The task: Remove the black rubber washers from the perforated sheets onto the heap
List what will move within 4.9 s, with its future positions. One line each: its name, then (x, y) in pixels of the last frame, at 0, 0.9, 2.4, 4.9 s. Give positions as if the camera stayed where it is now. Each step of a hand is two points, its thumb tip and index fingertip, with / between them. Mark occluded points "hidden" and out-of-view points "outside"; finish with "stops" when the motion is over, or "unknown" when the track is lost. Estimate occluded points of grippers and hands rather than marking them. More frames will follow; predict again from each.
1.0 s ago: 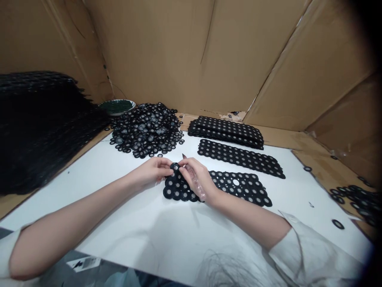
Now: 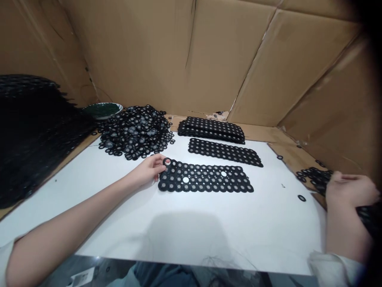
clear pink pen tool with red tip: (210, 157) (193, 169) (193, 174) (198, 174)
left hand: (169, 168)/(170, 163) (168, 168)/(167, 158) (166, 174)/(158, 178) unknown

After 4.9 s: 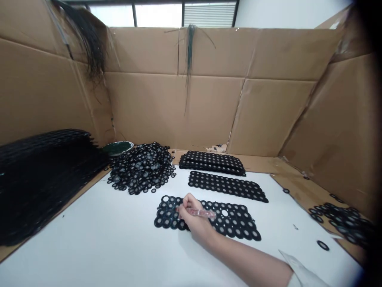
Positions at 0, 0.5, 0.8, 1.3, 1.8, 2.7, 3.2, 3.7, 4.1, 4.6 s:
clear pink pen tool with red tip: (197, 212) (199, 211) (197, 209) (195, 205) (194, 206) (193, 208) (194, 205) (196, 207) (196, 209) (191, 211)
right hand: (182, 208)/(187, 210) (184, 206)/(188, 209) (183, 202)/(184, 204) (186, 203)/(181, 205) (186, 202)/(187, 202) (185, 203)/(185, 213) (186, 202)/(185, 209) (187, 205)/(189, 215) (186, 206)/(187, 217) (183, 207)/(184, 215)

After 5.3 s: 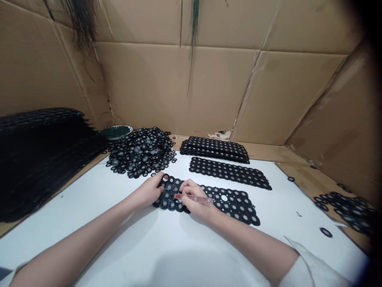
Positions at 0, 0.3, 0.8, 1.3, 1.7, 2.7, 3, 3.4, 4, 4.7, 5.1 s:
black perforated rubber washer sheet: (209, 200) (210, 199) (210, 201) (210, 199) (211, 200) (212, 201) (207, 200) (202, 207) stops
clear pink pen tool with red tip: (193, 199) (191, 199) (190, 199) (194, 200) (190, 203) (204, 197) (202, 193) (200, 196) (196, 194) (201, 195) (202, 195)
left hand: (163, 187)/(169, 181) (169, 194)/(169, 183) (167, 196)/(171, 180) (168, 194)/(170, 180) (169, 199)/(171, 186) (170, 191)/(167, 194) (171, 189)/(161, 195) (172, 190)/(173, 191) (177, 190)/(176, 194) (174, 186)/(172, 189) (174, 186)/(173, 190)
right hand: (184, 195)/(187, 205) (182, 194)/(185, 204) (182, 194)/(184, 203) (182, 199)/(184, 209) (180, 198)/(183, 208) (193, 188)/(193, 199) (192, 187)/(193, 199) (189, 190)/(190, 201) (187, 190)/(191, 202) (190, 194)/(191, 205) (192, 194)/(193, 206)

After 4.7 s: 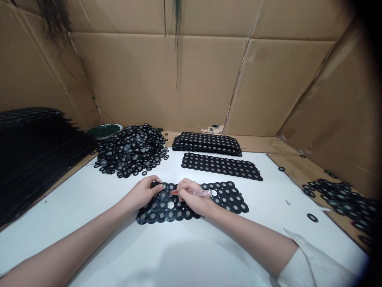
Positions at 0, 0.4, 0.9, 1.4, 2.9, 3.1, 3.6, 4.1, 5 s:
black perforated rubber washer sheet: (192, 202) (193, 201) (197, 198) (193, 202) (201, 200) stops
clear pink pen tool with red tip: (192, 192) (193, 192) (187, 205) hidden (188, 207) (188, 207) (187, 207) (195, 192) (193, 195)
left hand: (164, 185)/(163, 188) (164, 185)/(163, 188) (166, 197)/(166, 187) (161, 185)/(164, 182) (160, 198)/(163, 176) (162, 199)/(166, 177) (167, 198)/(169, 182) (163, 191)/(163, 182) (167, 191)/(166, 177)

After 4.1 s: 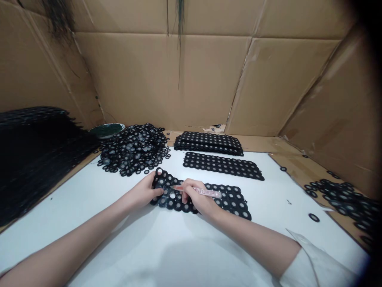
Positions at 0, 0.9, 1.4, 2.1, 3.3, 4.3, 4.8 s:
clear pink pen tool with red tip: (198, 191) (195, 193) (195, 194) (195, 195) (194, 196) (191, 202) (198, 192)
left hand: (165, 189)/(165, 180) (170, 188)/(169, 175) (167, 190)/(168, 177) (164, 197)/(167, 175) (164, 199)/(166, 175) (171, 198)/(169, 184) (162, 196)/(166, 183)
right hand: (185, 187)/(186, 199) (180, 191)/(174, 198) (183, 195)/(175, 200) (184, 196)/(187, 208) (183, 198)/(187, 209) (179, 195)/(180, 206) (186, 194)/(182, 199)

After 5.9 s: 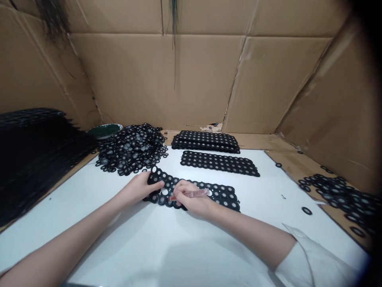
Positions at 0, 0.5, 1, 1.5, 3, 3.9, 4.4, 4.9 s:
black perforated rubber washer sheet: (193, 194) (191, 196) (189, 196) (189, 198) (181, 207) (183, 195) stops
clear pink pen tool with red tip: (190, 195) (192, 186) (192, 188) (190, 191) (196, 187) (190, 192) (192, 189) hidden
left hand: (164, 184)/(157, 185) (165, 184)/(170, 177) (167, 181)/(166, 185) (168, 187)/(169, 188) (170, 188)/(171, 188) (170, 186)/(167, 189) (166, 190)/(167, 179) (166, 189)/(165, 177)
right hand: (177, 192)/(179, 205) (181, 179)/(176, 182) (179, 181)/(174, 186) (178, 183)/(184, 194) (184, 182)/(175, 190) (176, 182)/(179, 190) (179, 185)/(183, 195) unknown

